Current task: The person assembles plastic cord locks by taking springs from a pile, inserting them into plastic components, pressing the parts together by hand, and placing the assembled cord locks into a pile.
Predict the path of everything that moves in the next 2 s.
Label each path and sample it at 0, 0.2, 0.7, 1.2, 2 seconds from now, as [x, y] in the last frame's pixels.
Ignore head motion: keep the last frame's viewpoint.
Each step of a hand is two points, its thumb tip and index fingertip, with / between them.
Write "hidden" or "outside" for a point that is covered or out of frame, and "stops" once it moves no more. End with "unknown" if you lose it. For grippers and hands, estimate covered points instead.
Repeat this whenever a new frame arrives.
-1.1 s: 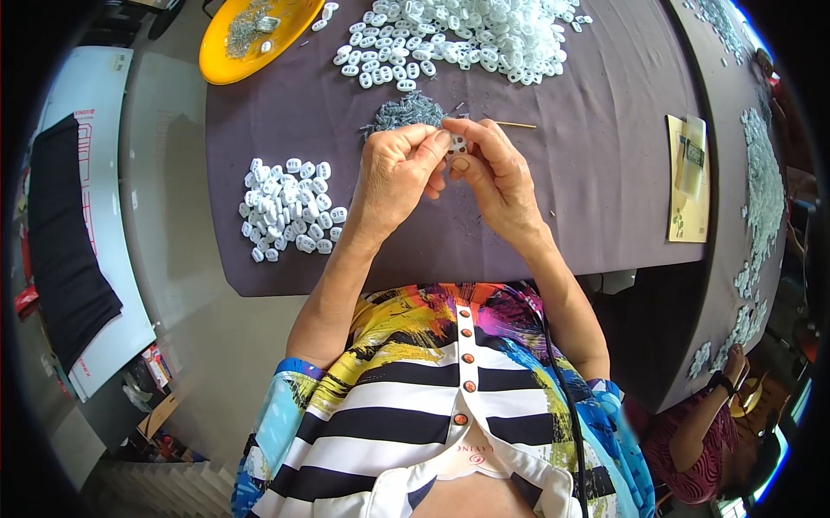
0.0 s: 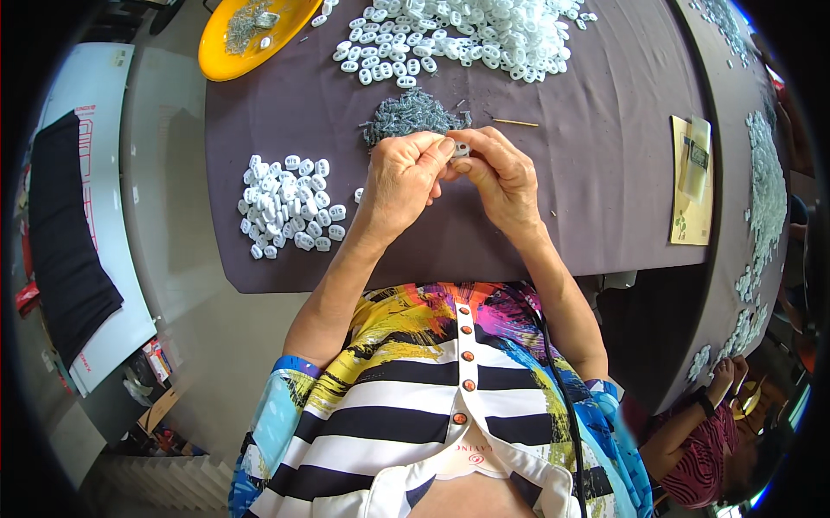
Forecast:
white plastic cord lock: [460, 150] [460, 153] [459, 149] [410, 162] hidden
left hand: [451, 140]/[455, 165] [449, 143]/[452, 169] [449, 142]/[453, 167] [397, 156]/[399, 176] [371, 194]/[366, 192]
right hand: [459, 160]/[452, 136] [458, 162]/[451, 140] [457, 157]/[452, 137] [450, 166]/[446, 138] [425, 172]/[414, 168]

